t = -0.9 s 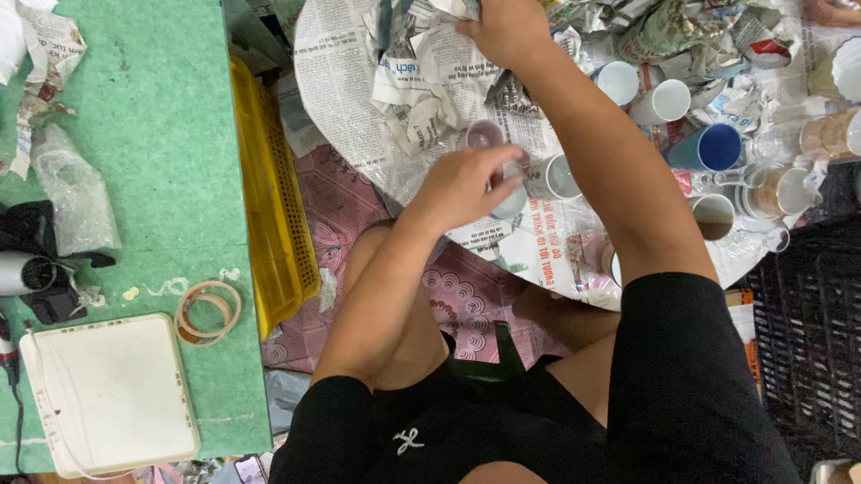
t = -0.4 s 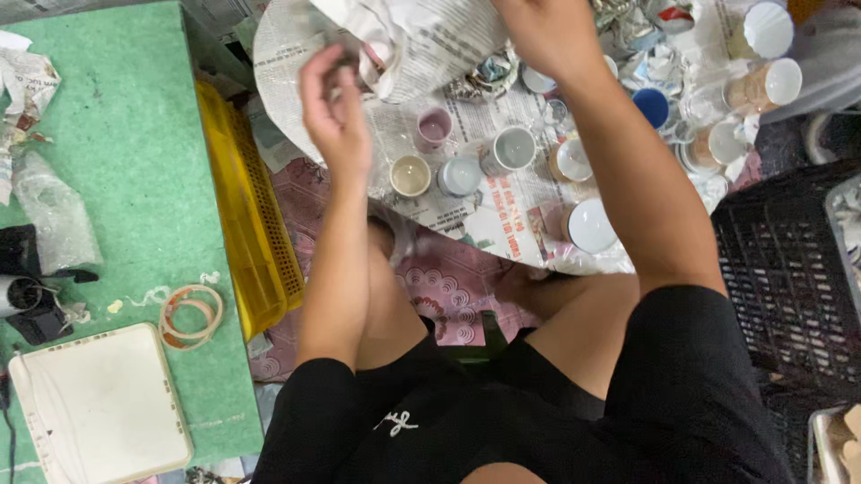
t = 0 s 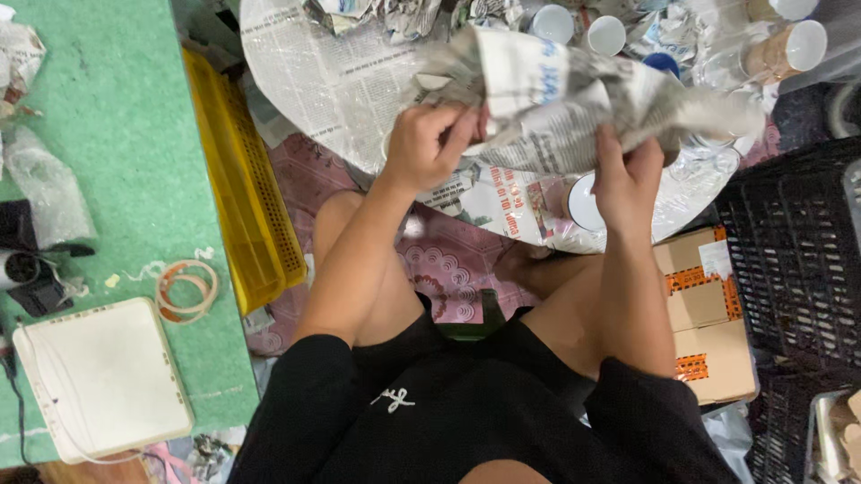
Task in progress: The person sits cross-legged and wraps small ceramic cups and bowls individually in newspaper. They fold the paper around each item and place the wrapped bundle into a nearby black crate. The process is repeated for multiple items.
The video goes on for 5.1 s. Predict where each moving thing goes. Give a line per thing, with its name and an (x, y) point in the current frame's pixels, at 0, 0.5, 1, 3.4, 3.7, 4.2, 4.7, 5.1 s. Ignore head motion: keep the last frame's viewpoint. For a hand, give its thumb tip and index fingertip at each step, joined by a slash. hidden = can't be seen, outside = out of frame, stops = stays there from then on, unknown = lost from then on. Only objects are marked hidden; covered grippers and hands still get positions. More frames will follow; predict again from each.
newspaper sheet with blue headline: (565, 101) (548, 139) (561, 160) (587, 168) (511, 243) (459, 310) (415, 332) (409, 304)
pink ceramic dish: hidden hidden hidden (342, 103) (335, 120) stops
left hand: (475, 113)/(475, 128) (498, 150)/(493, 136) (487, 198)/(508, 162) (378, 134)/(326, 76) (436, 207)/(423, 186) (403, 257)/(412, 247) (340, 308)/(341, 290) (328, 264)/(330, 261)
right hand: (603, 125)/(601, 136) (581, 165)/(580, 161) (596, 161)/(582, 178) (628, 196)/(625, 191) (550, 272)/(560, 241) (525, 258)/(532, 233) (482, 266)/(482, 257) (489, 260)/(487, 249)

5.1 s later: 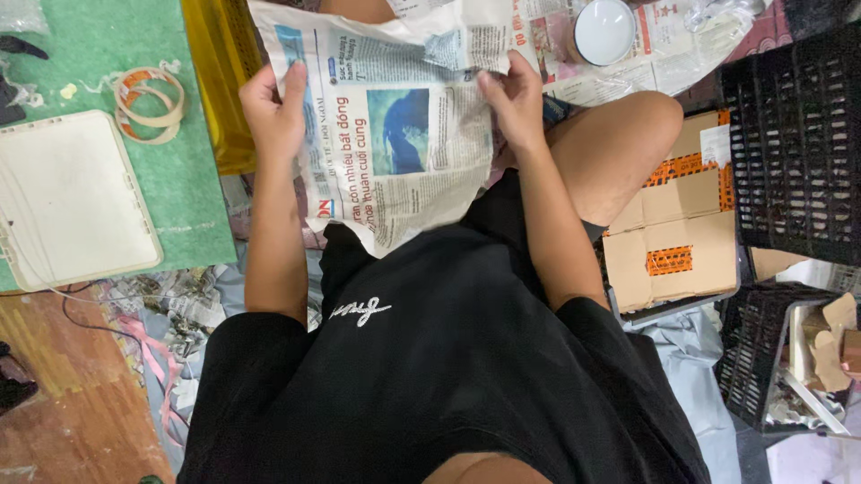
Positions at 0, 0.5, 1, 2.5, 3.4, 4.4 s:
newspaper sheet with blue headline: (393, 124) (403, 121) (408, 117) (570, 183) (571, 212) (567, 217)
left hand: (304, 66)/(307, 69) (317, 57)/(312, 48) (328, 106)/(320, 87) (533, 136)/(544, 104) (508, 143)/(530, 130) (578, 219)/(608, 166)
right hand: (482, 66)/(481, 58) (501, 24)/(500, 19) (488, 114)/(484, 105) (660, 265)/(657, 261) (658, 264)/(652, 260) (574, 222)/(629, 197)

